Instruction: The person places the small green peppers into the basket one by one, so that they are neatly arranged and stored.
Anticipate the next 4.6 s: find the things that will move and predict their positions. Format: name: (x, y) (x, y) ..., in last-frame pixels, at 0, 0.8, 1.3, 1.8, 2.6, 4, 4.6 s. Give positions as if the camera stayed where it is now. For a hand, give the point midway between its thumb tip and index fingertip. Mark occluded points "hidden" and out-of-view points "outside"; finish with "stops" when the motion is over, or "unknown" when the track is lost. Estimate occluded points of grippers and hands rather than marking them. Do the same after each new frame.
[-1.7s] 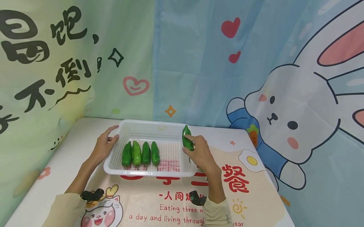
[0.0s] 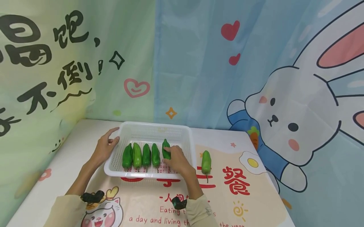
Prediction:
right hand: (169, 152) (166, 155) (165, 154) (169, 151) (186, 141) (204, 158) (204, 161)

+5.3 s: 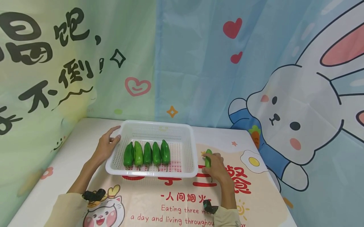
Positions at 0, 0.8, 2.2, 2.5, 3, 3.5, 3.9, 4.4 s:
light green pepper: (208, 159) (208, 158) (211, 154) (209, 152) (205, 148) (200, 147) (194, 146) (189, 144)
right hand: (207, 160) (206, 160) (207, 154) (206, 152) (202, 150) (197, 148) (191, 148) (187, 146)

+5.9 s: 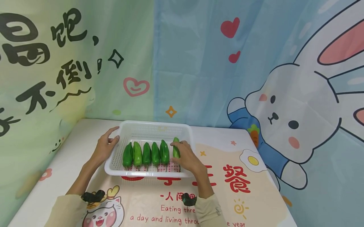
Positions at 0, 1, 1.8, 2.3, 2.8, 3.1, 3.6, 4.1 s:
left hand: (125, 131) (126, 130) (126, 130) (126, 130) (134, 129) (137, 132) (136, 134) unknown
right hand: (175, 151) (174, 155) (175, 152) (180, 137) (193, 135) (192, 138) stops

